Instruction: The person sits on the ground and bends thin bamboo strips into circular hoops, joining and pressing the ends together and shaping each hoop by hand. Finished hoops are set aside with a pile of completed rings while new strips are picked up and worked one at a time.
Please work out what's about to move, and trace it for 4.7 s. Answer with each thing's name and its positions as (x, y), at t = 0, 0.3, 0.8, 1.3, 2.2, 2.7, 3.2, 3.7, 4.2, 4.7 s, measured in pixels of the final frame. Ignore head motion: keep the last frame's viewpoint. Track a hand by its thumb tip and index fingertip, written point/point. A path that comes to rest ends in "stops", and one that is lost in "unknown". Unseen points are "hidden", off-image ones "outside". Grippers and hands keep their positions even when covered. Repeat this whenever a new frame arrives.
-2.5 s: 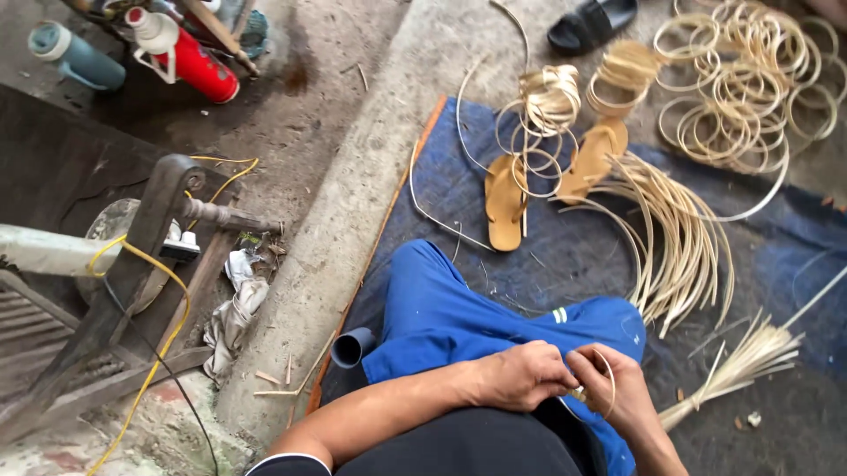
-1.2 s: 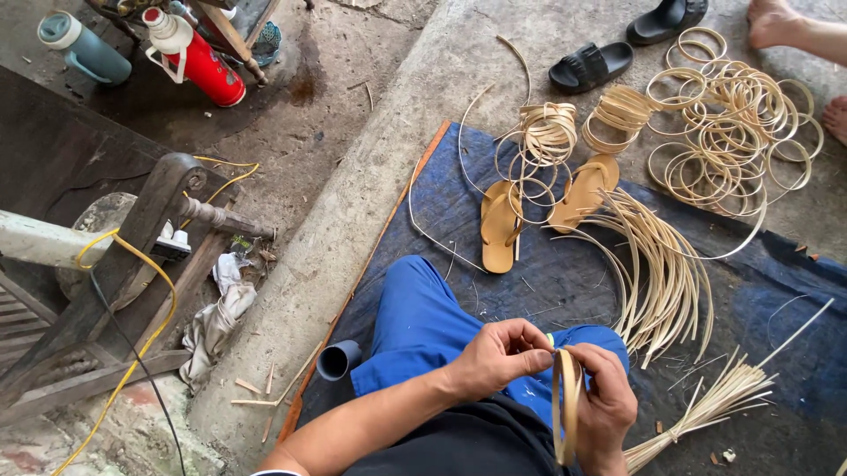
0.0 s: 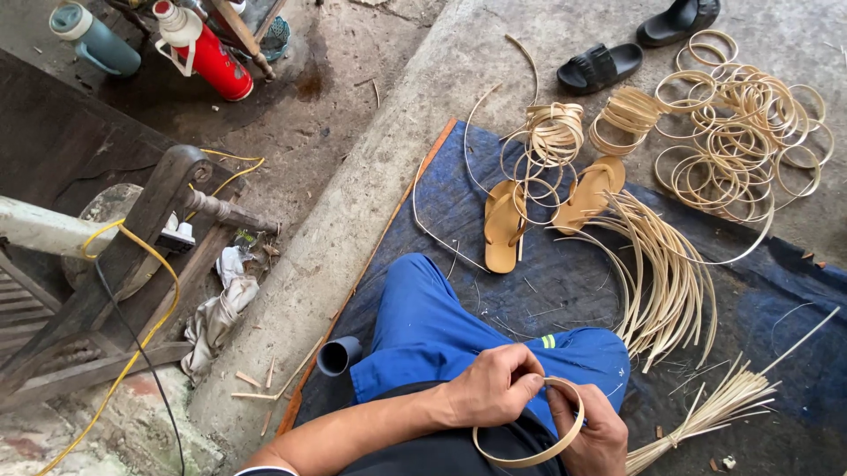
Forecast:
bamboo hoop: (528, 422) (528, 415) (536, 427) (533, 430) (530, 434) (505, 425) (465, 307) (466, 273) (489, 312) (501, 333)
thin bamboo binding strip: hidden hidden hidden hidden hidden outside (590, 413) (645, 348) (610, 441) outside
dark-bladed knife: hidden hidden hidden hidden hidden hidden hidden (617, 422) (530, 344) (543, 342)
left hand: (540, 381)/(535, 372) (536, 384)/(535, 381) (548, 372)/(529, 394) (539, 375)/(519, 395) (542, 406)/(527, 401) (528, 393)/(532, 393) (497, 322)/(504, 315) (500, 290)/(505, 283) (516, 331)/(524, 326) (525, 362)/(534, 355)
right hand: (549, 394)/(551, 379) (558, 405)/(556, 396) (549, 398)/(562, 375) (545, 404)/(554, 381) (547, 456)/(553, 396) (580, 437)/(587, 443) (554, 419)/(572, 434) (611, 434)/(603, 420) (510, 376)/(531, 336) (528, 379)/(532, 354)

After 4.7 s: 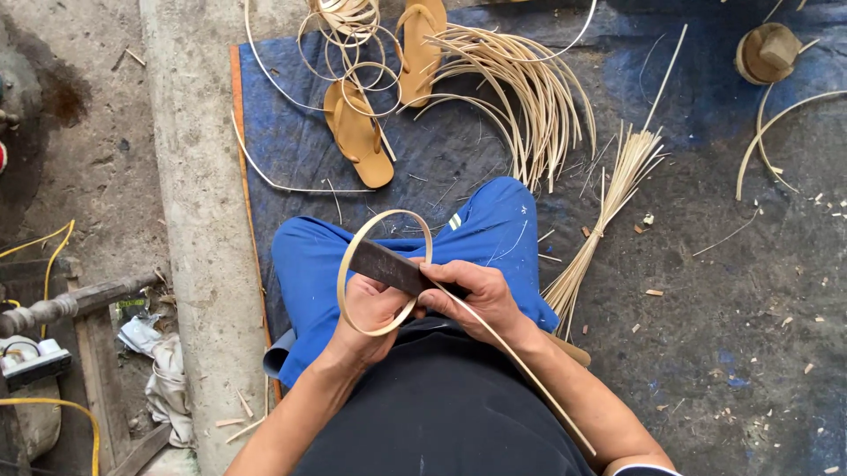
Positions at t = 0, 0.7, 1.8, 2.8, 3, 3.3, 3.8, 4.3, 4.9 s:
bamboo hoop: (385, 272) (435, 293) (437, 314) (401, 280) (402, 285) (396, 297) (406, 297) (420, 301) (401, 288)
thin bamboo binding strip: (516, 360) (536, 318) (497, 372) (540, 344) (557, 354) (539, 359) (490, 372) (461, 347) (522, 336)
dark-bladed knife: (404, 274) (553, 242) (551, 232) stops
left hand: (422, 282)/(429, 267) (395, 253)/(413, 248) (409, 255)/(413, 278) (326, 221)/(396, 224) (324, 224)/(394, 230) (322, 225)/(392, 248) (359, 240)/(396, 260) (353, 242)/(390, 251) (325, 217)/(395, 235)
right hand: (428, 301)/(419, 274) (566, 248)/(569, 245) (431, 265)/(433, 259) (447, 261)/(440, 254) (445, 268)/(439, 264) (438, 289)/(437, 276) (404, 265)/(417, 249) (391, 254)/(427, 252) (426, 256)/(424, 243)

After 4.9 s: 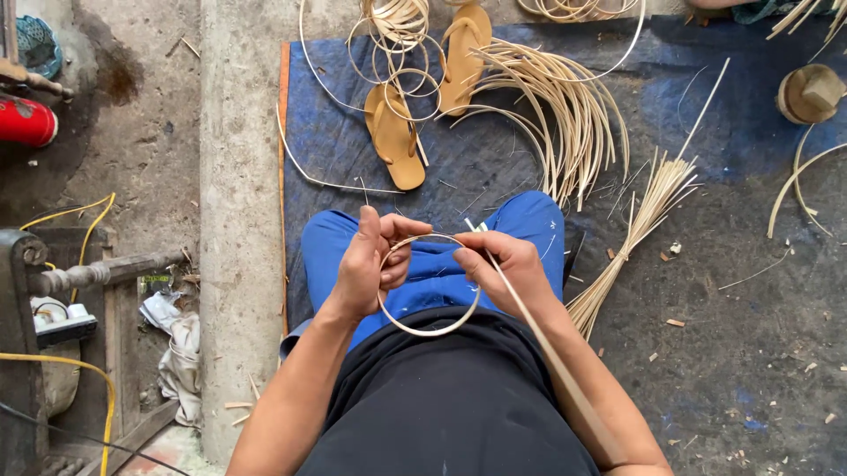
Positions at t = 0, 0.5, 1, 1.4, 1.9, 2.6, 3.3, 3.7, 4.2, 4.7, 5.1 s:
bamboo hoop: (429, 284) (442, 297) (425, 276) (424, 264) (460, 138) hidden hidden hidden hidden hidden hidden
thin bamboo binding strip: (545, 344) (494, 345) (551, 317) (556, 316) (551, 195) (590, 238) (577, 240) (590, 252) (586, 287) (549, 237) (524, 170)
left hand: (364, 208)/(427, 233) (394, 231)/(437, 239) (362, 223)/(402, 218) (373, 236)/(391, 218) (396, 282)/(359, 259) (394, 279)/(358, 255) (391, 281)/(355, 256) (387, 280)/(351, 256) (385, 281)/(353, 256) (387, 285)/(354, 261) (386, 293)/(353, 270)
right hand: (457, 255)/(455, 243) (436, 245)/(468, 256) (469, 256)/(464, 266) (462, 255)/(459, 264) (494, 132)/(491, 140) (600, 243)/(619, 252) (590, 229)/(601, 231) (627, 245)/(652, 255) (623, 276)/(635, 280) (580, 179)/(588, 179) (556, 110)/(562, 94)

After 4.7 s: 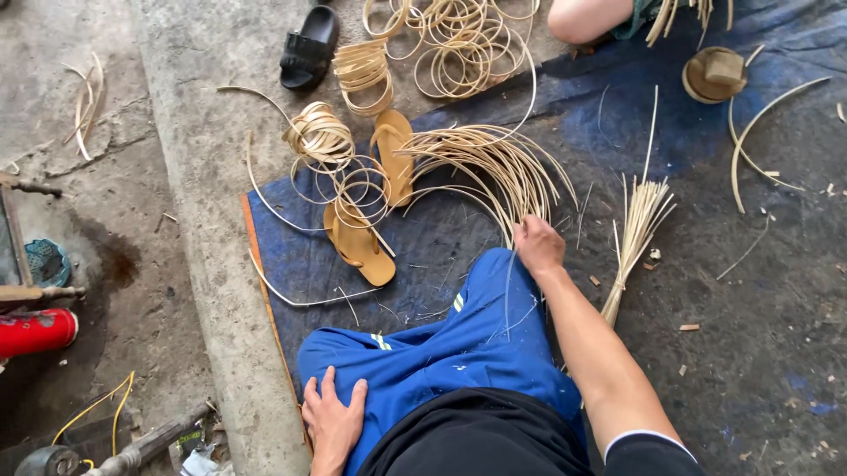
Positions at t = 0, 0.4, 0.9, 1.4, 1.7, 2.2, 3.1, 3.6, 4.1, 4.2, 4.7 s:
thin bamboo binding strip: (510, 284) (467, 229) (468, 221) (469, 213) (512, 234) (562, 352) (557, 450) (581, 469) (580, 471) (580, 471) (527, 450)
flat bamboo hoop strip: hidden hidden hidden (505, 146) (530, 96) (459, 283) (443, 387) (445, 397) stops
left hand: (362, 383)/(328, 367) (367, 389)/(331, 374) (370, 389)/(334, 373) (362, 383)/(325, 367) (346, 370)/(316, 355) (430, 365)/(427, 354) (427, 392)/(427, 375) (433, 410)/(431, 394) (435, 414)/(432, 399) (435, 414)/(432, 401) (435, 416)/(438, 417)
right hand: (518, 223)/(527, 220) (475, 169)/(475, 154) (497, 157)/(496, 156) (515, 168)/(518, 167) (550, 158)/(558, 163) (471, 279)/(465, 284) (462, 381)/(455, 374) (463, 394)/(457, 394) (461, 398)/(457, 398) (456, 400)/(458, 399) (458, 404)/(458, 388)

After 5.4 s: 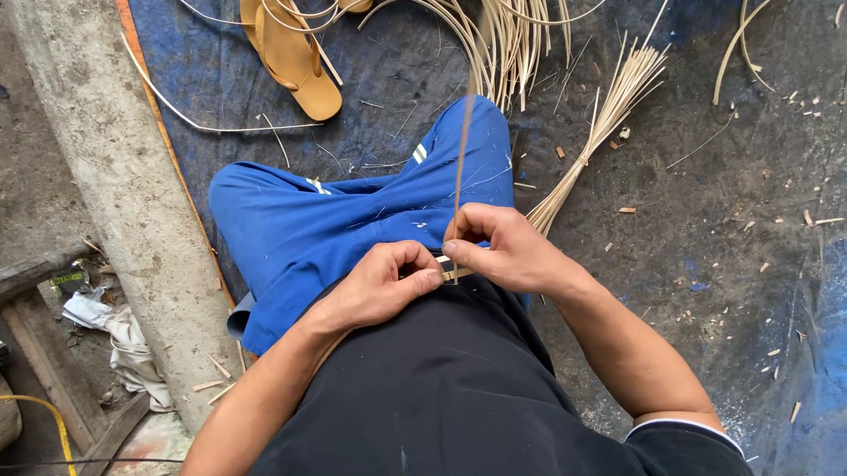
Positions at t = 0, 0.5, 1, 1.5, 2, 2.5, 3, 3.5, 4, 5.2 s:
thin bamboo binding strip: (463, 145) (455, 118) (407, 124) (419, 214) (431, 287) (467, 345) (410, 206) (424, 250) (441, 206) (423, 263)
flat bamboo hoop strip: (453, 268) (454, 268) (462, 240) (456, 239) (430, 246) (432, 236) (442, 238) (450, 251) (437, 239) (415, 254)
left hand: (439, 277)/(437, 280) (439, 277)/(437, 280) (432, 250)/(432, 257) (432, 254)/(434, 254) (428, 248)/(433, 250) (435, 253)/(434, 258) (430, 244)/(432, 243) (444, 263)/(446, 254) (428, 235)/(437, 233) (395, 228)/(410, 228)
right hand: (448, 248)/(453, 249) (439, 240)/(442, 240) (456, 263)/(443, 225) (439, 272)/(438, 283) (442, 270)/(428, 257) (437, 246)/(435, 235) (447, 211)/(451, 204) (444, 231)/(444, 230) (453, 217)/(463, 214) (418, 245)/(404, 231)

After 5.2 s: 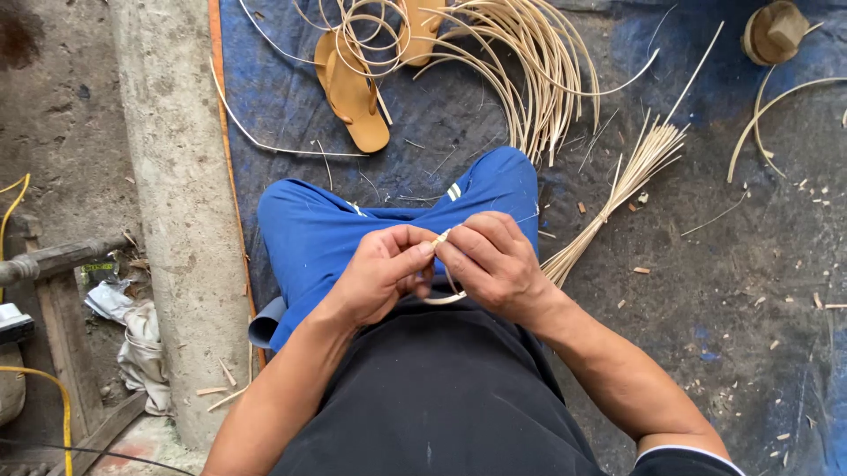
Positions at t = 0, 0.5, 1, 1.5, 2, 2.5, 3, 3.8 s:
thin bamboo binding strip: (450, 278) (500, 182) (540, 265) hidden hidden hidden (489, 309) (433, 197)
flat bamboo hoop strip: (443, 268) (397, 286) (425, 295) (428, 302) (429, 303) (427, 306) (430, 317) (335, 226)
left hand: (425, 244)/(438, 247) (404, 238)/(409, 238) (424, 253)/(422, 249) (423, 248)/(417, 262) (419, 246)/(416, 270) (413, 250)/(416, 270) (430, 262)/(420, 269) (378, 222)/(384, 210)
right hand: (449, 259)/(441, 243) (471, 221)/(452, 243) (440, 254)/(434, 236) (439, 264)/(427, 238) (442, 268)/(430, 242) (441, 280)/(428, 248) (503, 258)/(488, 239) (551, 222)/(550, 227)

